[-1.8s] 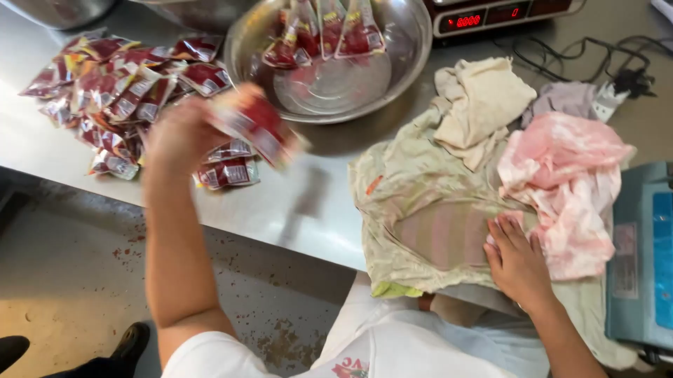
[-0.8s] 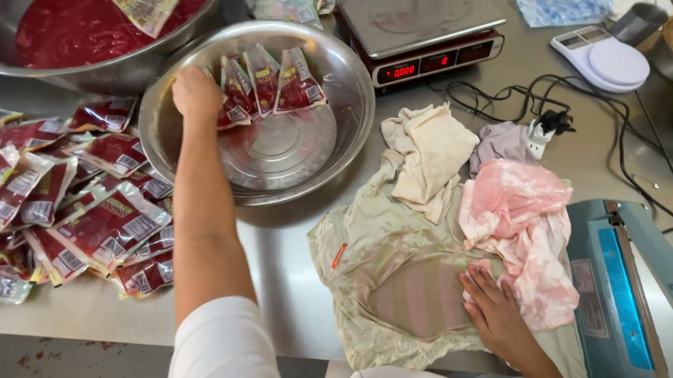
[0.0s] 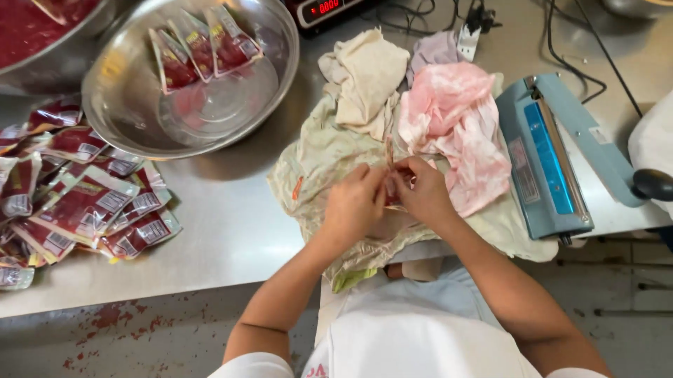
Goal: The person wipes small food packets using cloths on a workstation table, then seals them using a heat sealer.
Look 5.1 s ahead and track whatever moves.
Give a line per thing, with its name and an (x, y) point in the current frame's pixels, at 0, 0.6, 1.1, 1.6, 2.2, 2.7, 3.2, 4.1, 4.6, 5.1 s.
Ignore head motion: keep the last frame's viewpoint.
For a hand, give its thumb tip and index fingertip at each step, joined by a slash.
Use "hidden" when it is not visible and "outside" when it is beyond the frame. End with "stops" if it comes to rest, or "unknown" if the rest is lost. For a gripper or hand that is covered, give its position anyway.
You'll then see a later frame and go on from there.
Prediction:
red food packet: (390, 181) (409, 199) (402, 207) (398, 200) (399, 198) (385, 216) (382, 216) (380, 219) (388, 215) (398, 205)
pink and white cloth: (454, 128) (454, 128) (454, 128) (454, 128) (442, 121) (429, 128) (432, 127) (424, 146) (430, 139) (437, 139)
left hand: (382, 187)/(383, 176) (379, 198)/(380, 195) (365, 190)/(372, 192) (359, 195)/(359, 187) (364, 183)/(363, 186) (367, 197)/(366, 197) (371, 199)/(368, 209) (370, 199)/(367, 205) (365, 205)/(368, 206) (374, 202)/(368, 204)
right hand: (391, 176)/(394, 168) (440, 199)/(436, 199) (441, 207)/(443, 207) (458, 221)/(451, 208) (456, 172)/(479, 154) (370, 225)/(345, 173) (383, 208)/(370, 187) (375, 208)/(373, 174) (374, 224)/(387, 196) (421, 194)/(431, 175)

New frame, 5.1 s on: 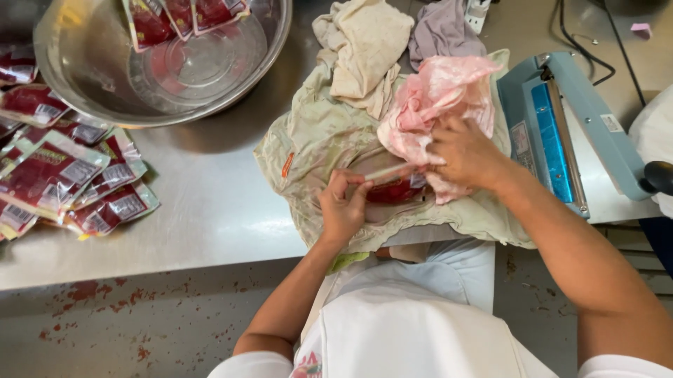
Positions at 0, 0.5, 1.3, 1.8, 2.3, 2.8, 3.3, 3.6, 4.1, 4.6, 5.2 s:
red food packet: (395, 185) (383, 181) (374, 185) (479, 209) (540, 157) (537, 134) (528, 131) (528, 131) (526, 134) (526, 135) (536, 127)
blue heat sealer with lever arm: (559, 136) (559, 136) (559, 136) (559, 136) (559, 136) (559, 136) (551, 137) stops
left hand: (371, 180)/(364, 182) (349, 175)/(352, 174) (342, 176)/(341, 175) (440, 207)/(479, 204) (525, 155)/(520, 152) (546, 126)/(506, 122) (540, 126)/(506, 123) (536, 126)/(506, 122) (532, 154)/(516, 134) (527, 143)/(509, 137) (546, 130)/(516, 109)
right hand: (419, 174)/(430, 154) (412, 153)/(410, 152) (385, 178)/(386, 164) (523, 204)/(518, 211) (587, 155)/(595, 161) outside (603, 183)/(603, 163) (601, 185)/(600, 168) (602, 186)/(598, 171) (615, 179)/(607, 162) (605, 186)/(598, 173)

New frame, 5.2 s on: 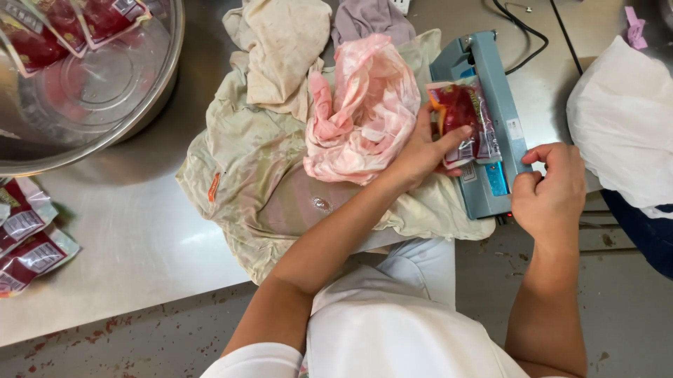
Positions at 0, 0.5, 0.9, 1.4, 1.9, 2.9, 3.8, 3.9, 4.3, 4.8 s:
red food packet: (463, 123) (465, 123) (414, 175) (291, 200) (275, 205) (272, 196) (289, 197) (290, 196) (295, 195) (286, 195)
pink and white cloth: (361, 112) (361, 112) (361, 112) (355, 117) (336, 139) (342, 136) (363, 128) (364, 130) (360, 133) (373, 118)
left hand: (469, 129)/(444, 102) (470, 135)/(445, 102) (394, 194)/(387, 132) (258, 230)/(246, 230) (258, 234)/(253, 236) (256, 235)/(253, 238) (255, 235)/(252, 237) (255, 234)/(252, 236) (256, 232)/(251, 234) (326, 230)/(315, 222)
right hand: (538, 179)/(530, 166) (538, 175)/(525, 163) (555, 153)/(541, 130) (352, 145)/(343, 133) (254, 219)/(259, 210) (267, 206)/(255, 199) (327, 201)/(303, 184) (332, 222)/(314, 204) (328, 235)/(303, 224) (360, 214)/(343, 204)

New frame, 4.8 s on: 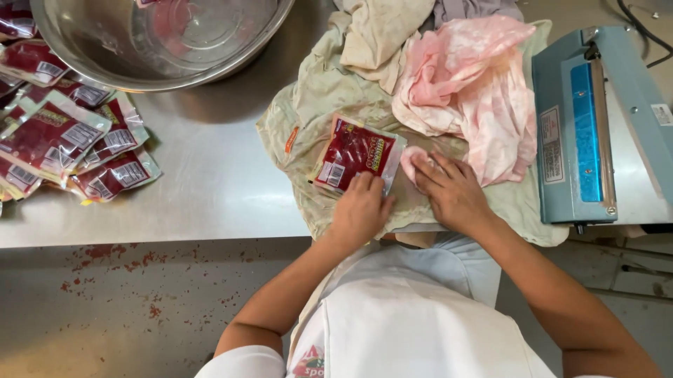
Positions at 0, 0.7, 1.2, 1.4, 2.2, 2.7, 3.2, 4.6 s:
red food packet: (359, 158) (357, 157) (358, 157) (359, 157) (360, 160) (358, 159) (360, 161) (242, 170)
pink and white cloth: (468, 94) (469, 96) (464, 97) (457, 101) stops
left hand: (391, 199)/(382, 189) (378, 200)/(372, 197) (377, 190)/(371, 194) (371, 187)/(368, 192) (375, 211)/(375, 210) (373, 209)/(372, 211) (319, 181)/(313, 181) (183, 152)/(188, 150)
right hand: (428, 191)/(411, 178) (433, 175)/(427, 170) (412, 191)/(399, 179) (399, 204)/(386, 194) (396, 207)/(379, 201) (401, 163)/(403, 152) (396, 173)/(396, 152) (373, 158)/(369, 130)

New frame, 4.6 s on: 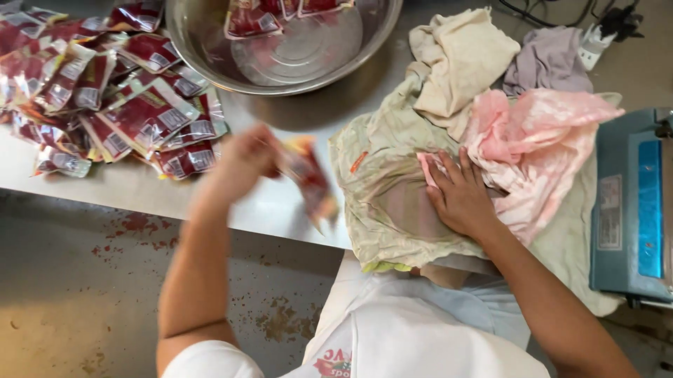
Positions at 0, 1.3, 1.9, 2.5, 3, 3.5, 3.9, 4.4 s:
red food packet: (305, 176) (150, 115) stops
red food packet: (253, 19) outside (424, 187) (431, 208) (429, 213) (427, 203) (411, 205) hidden
pink and white cloth: (526, 152) (530, 155) (530, 155) (530, 155) (530, 155) (530, 155) (502, 157) (475, 181)
left hand: (272, 150)/(276, 150) outside (425, 200)/(424, 195) (397, 186)/(405, 189) (389, 191)/(399, 194) (385, 189)/(393, 190) (392, 185)/(391, 193) (399, 201)/(394, 207)
right hand: (428, 190)/(429, 164) (429, 216)/(431, 186) (437, 183)/(441, 179) (477, 211)/(477, 213) (473, 218)/(471, 217) (490, 222)/(480, 209) (439, 210)/(447, 158) (400, 233)/(361, 167)

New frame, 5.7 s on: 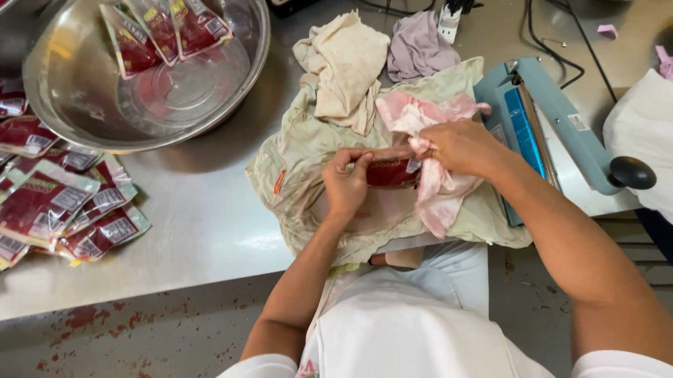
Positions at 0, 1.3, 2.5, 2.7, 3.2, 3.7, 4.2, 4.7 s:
red food packet: (391, 169) (386, 178) (361, 172) (363, 174) (361, 179) (390, 167) (528, 208) (511, 143)
left hand: (368, 150)/(368, 153) (363, 165)/(363, 166) (320, 164)/(329, 171) (321, 165)/(330, 175) (320, 175)/(329, 184) (344, 174)/(364, 155) (498, 216)/(494, 204) (515, 135)/(477, 138)
right hand: (420, 158)/(429, 146) (410, 165)/(429, 152) (400, 161)/(402, 167) (401, 166)/(406, 173) (368, 164)/(371, 142) (419, 160)/(419, 169) (580, 204)/(574, 217) (557, 136)/(538, 143)

